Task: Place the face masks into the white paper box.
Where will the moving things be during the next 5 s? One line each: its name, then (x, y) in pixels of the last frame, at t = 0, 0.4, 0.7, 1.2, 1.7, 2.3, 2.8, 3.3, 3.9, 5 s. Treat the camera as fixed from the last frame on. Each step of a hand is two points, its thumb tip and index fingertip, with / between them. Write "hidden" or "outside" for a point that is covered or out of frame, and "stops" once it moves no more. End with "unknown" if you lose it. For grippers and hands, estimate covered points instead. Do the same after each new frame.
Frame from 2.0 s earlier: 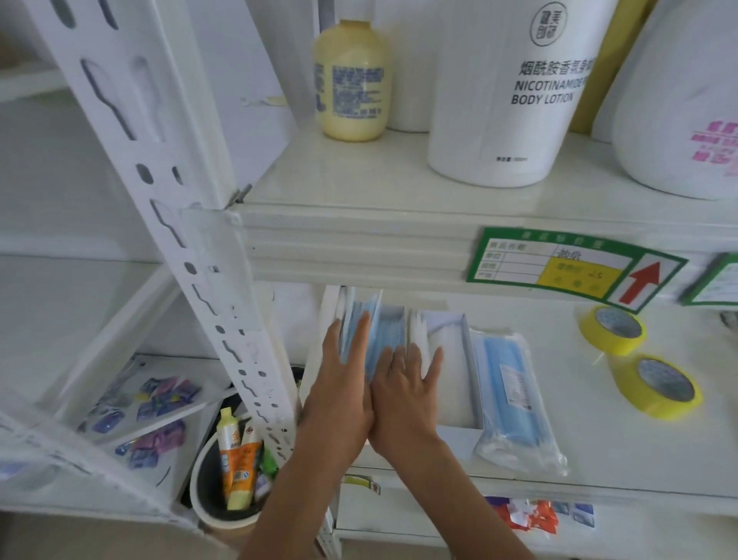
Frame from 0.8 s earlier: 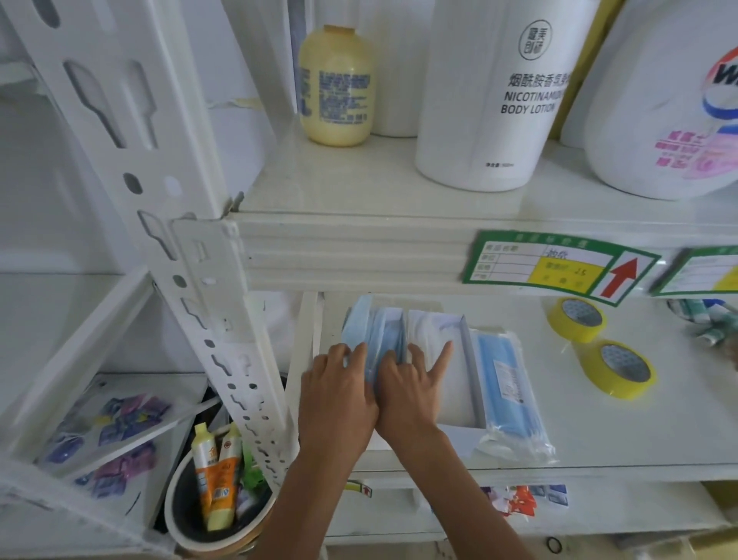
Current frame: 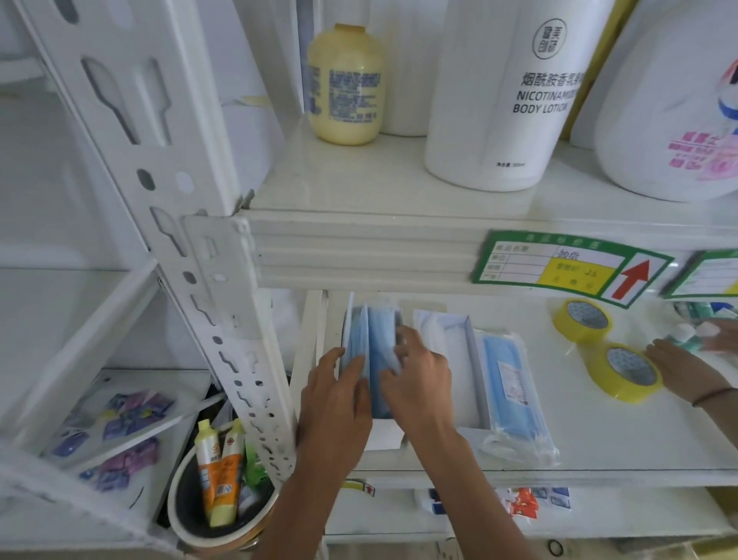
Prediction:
left hand: (360, 379)/(359, 355) (356, 377)/(342, 341) (357, 368)/(347, 339) (355, 352)/(353, 354) (348, 360)/(349, 352) (369, 366)/(366, 336) (340, 372)/(349, 341) (337, 373)/(343, 345) (358, 380)/(343, 347) (371, 385)/(346, 350)
right hand: (390, 370)/(397, 329) (384, 375)/(385, 368) (385, 379)/(386, 370) (383, 383)/(384, 354) (380, 391)/(380, 369) (378, 393)/(382, 369) (378, 390)/(385, 360) (367, 379)/(374, 367) (370, 363)/(373, 374) (358, 364)/(379, 381)

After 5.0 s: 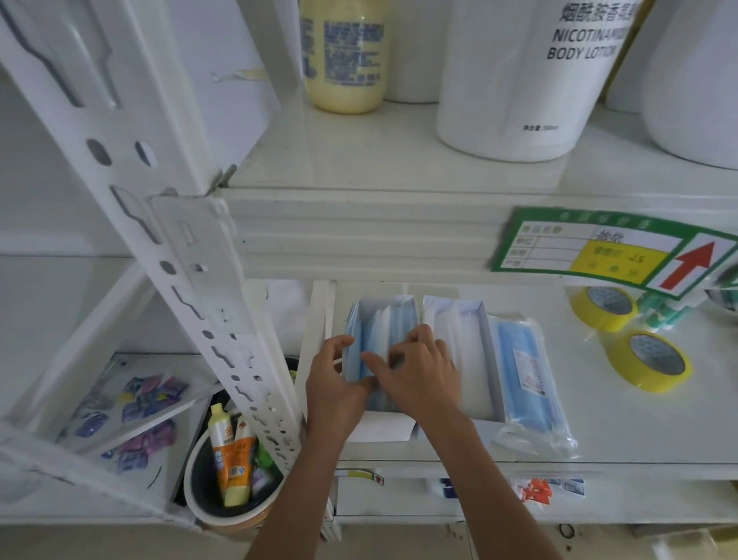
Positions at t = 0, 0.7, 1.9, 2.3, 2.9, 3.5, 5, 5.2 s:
stack of blue face masks: (381, 337) (377, 339) (394, 348) stops
stack of white face masks: (452, 335) (452, 335) (446, 335) (429, 334) (461, 334) (464, 331) stops
left hand: (379, 374)/(353, 338) (365, 390)/(353, 338) (439, 368)/(444, 333) (421, 382)/(418, 334) (458, 364)/(446, 309) (448, 357)/(452, 314) (487, 393)/(472, 351) (478, 390)/(470, 341)
right hand: (366, 353)/(387, 370) (382, 349)/(393, 369) (463, 363)/(445, 373) (453, 380)/(454, 393) (441, 384)/(460, 355) (444, 384)/(487, 339) (473, 353)/(480, 329) (488, 351)/(482, 333)

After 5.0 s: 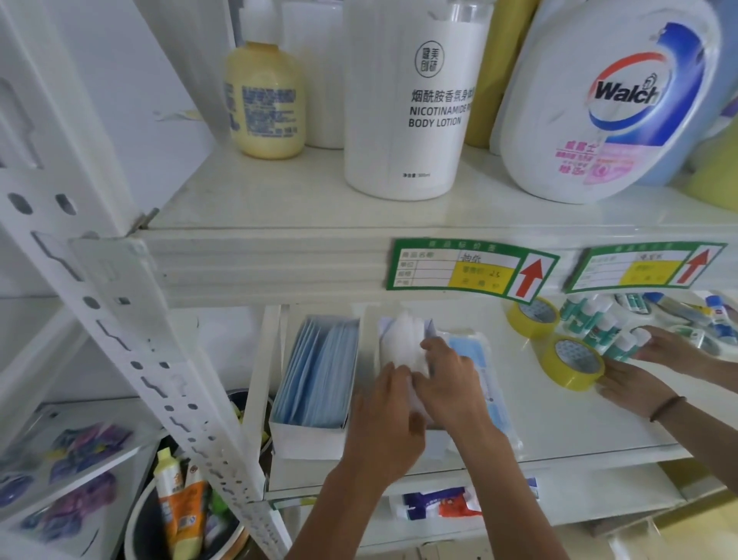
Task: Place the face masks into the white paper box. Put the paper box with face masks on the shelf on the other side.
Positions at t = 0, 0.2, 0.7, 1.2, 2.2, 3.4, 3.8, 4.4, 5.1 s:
white paper box for blue masks: (314, 401) (314, 401) (314, 401) (336, 389) (331, 419) hidden hidden hidden hidden
pale lavender-white paper box: (415, 390) (415, 390) (415, 390) (399, 391) (410, 406) hidden hidden hidden hidden
stack of blue face masks: (318, 372) (318, 372) (318, 372) (318, 372) (335, 395) hidden hidden hidden hidden
stack of white face masks: (404, 344) (405, 344) (406, 348) (391, 361) (401, 382) hidden hidden hidden hidden
left hand: (428, 403)/(413, 366) (419, 402)/(410, 356) (406, 399)/(412, 377) (343, 383)/(327, 360) (335, 433)/(297, 404) unknown
right hand: (415, 367)/(421, 344) (427, 364)/(422, 348) (413, 384)/(412, 361) (393, 394)/(395, 352) (417, 428)/(431, 377) unknown

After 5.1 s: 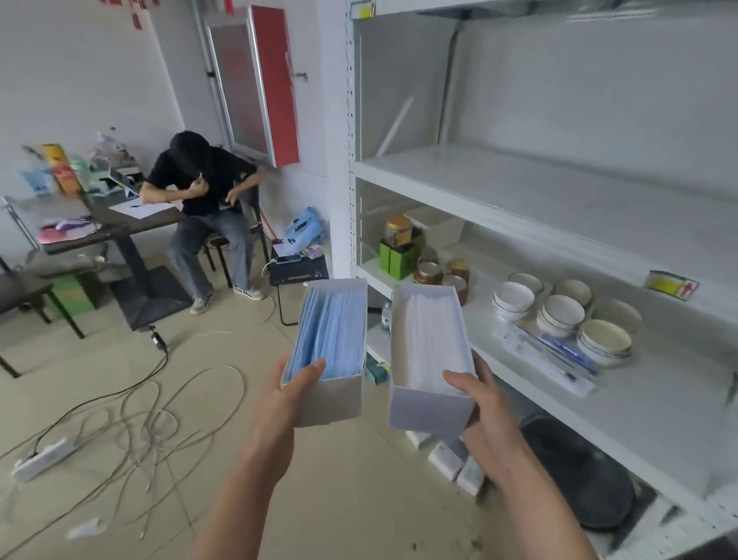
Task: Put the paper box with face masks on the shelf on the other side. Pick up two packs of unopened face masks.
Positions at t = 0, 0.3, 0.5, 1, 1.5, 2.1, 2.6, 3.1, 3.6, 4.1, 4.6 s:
white paper box for blue masks: (327, 360) (322, 283) (312, 258) (325, 180) (376, 130) (386, 129) (376, 119) hidden hidden hidden hidden
pale lavender-white paper box: (430, 365) (396, 274) (376, 248) (362, 157) (390, 114) (401, 125) (397, 124) hidden hidden hidden hidden
stack of blue face masks: (330, 333) (323, 260) (313, 237) (327, 166) (378, 117) (393, 117) (383, 110) hidden hidden hidden hidden
stack of white face masks: (430, 339) (396, 256) (375, 232) (366, 148) (396, 107) (406, 117) (401, 115) hidden hidden hidden hidden
left hand: (322, 363)/(314, 352) (319, 279)/(314, 282) (310, 252)/(305, 257) (318, 177)/(318, 180) (371, 121)/(376, 132) (379, 111)/(386, 126) (414, 134)/(421, 133) (468, 363)/(513, 375) outside unknown
right hand: (445, 377)/(452, 344) (407, 284)/(412, 267) (386, 255)/(392, 242) (383, 175)/(387, 176) (420, 123)/(424, 129) (439, 131)/(431, 142) (448, 172)/(455, 167) (432, 408)/(452, 461) outside unknown

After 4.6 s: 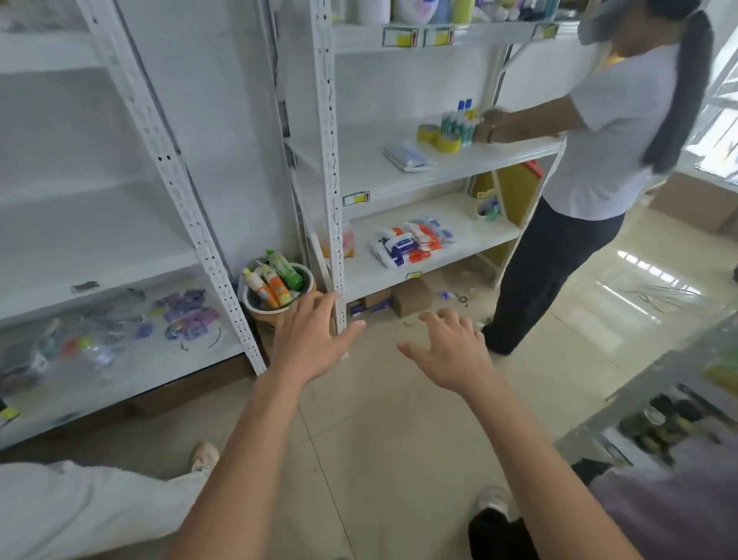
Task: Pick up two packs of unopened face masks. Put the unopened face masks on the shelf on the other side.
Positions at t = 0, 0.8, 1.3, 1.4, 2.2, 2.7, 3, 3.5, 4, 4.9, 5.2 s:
sealed pack of blue face masks: (407, 156) (407, 156) (407, 156) (407, 154) (408, 152) (484, 161) (542, 215) (472, 431) outside hidden hidden
sealed pack of blue face masks: hidden hidden hidden hidden (388, 140) (445, 142) (503, 176) (521, 354) outside hidden hidden
left hand: (362, 318)/(337, 292) (399, 174)/(389, 169) (401, 153)/(392, 150) (400, 153)/(391, 151) (402, 143)/(402, 153) (447, 151)/(447, 153) (494, 179)/(504, 188) (497, 337)/(515, 359) outside unknown
right hand: (399, 341)/(422, 318) (415, 183)/(427, 180) (416, 153)/(431, 155) (411, 149)/(430, 154) (406, 146)/(412, 156) (467, 159)/(480, 161) (513, 211)/(534, 218) (448, 396)/(447, 424) outside unknown

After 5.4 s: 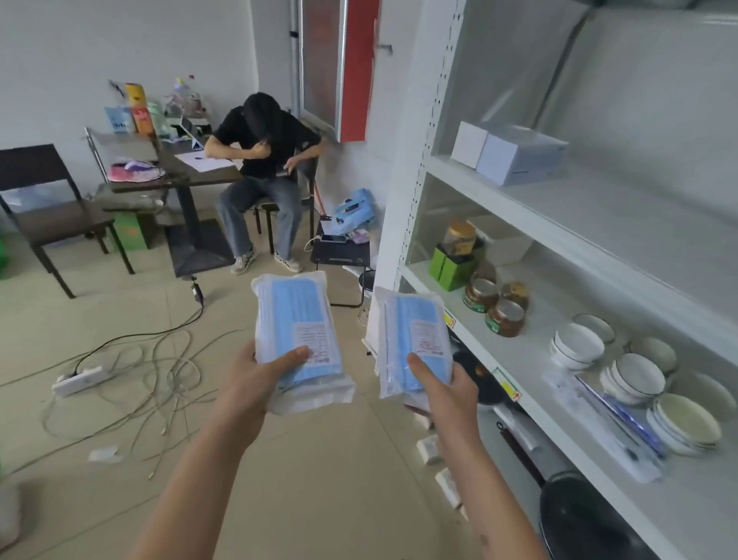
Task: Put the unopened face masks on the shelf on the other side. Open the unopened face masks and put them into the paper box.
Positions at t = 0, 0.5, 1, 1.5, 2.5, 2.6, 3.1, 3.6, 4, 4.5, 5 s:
sealed pack of blue face masks: (413, 341) (390, 252) (515, 167) (560, 183) hidden hidden hidden hidden hidden hidden hidden
sealed pack of blue face masks: (299, 337) (312, 242) (414, 176) (529, 168) (557, 184) stops
left hand: (309, 351)/(293, 335) (315, 242)/(306, 239) (408, 176)/(407, 171) (518, 164)/(518, 161) (500, 150)/(508, 142) (499, 145)/(504, 142) (520, 134)/(531, 142) (533, 148)/(514, 136) (524, 134)/(512, 132) (526, 144)/(531, 148) (534, 151)/(513, 149)
right hand: (408, 359)/(423, 355) (385, 258)/(399, 260) (506, 179)/(519, 186) (549, 175)/(546, 189) (557, 181)/(566, 189) (555, 180)/(562, 191) (535, 174)/(567, 180) stops

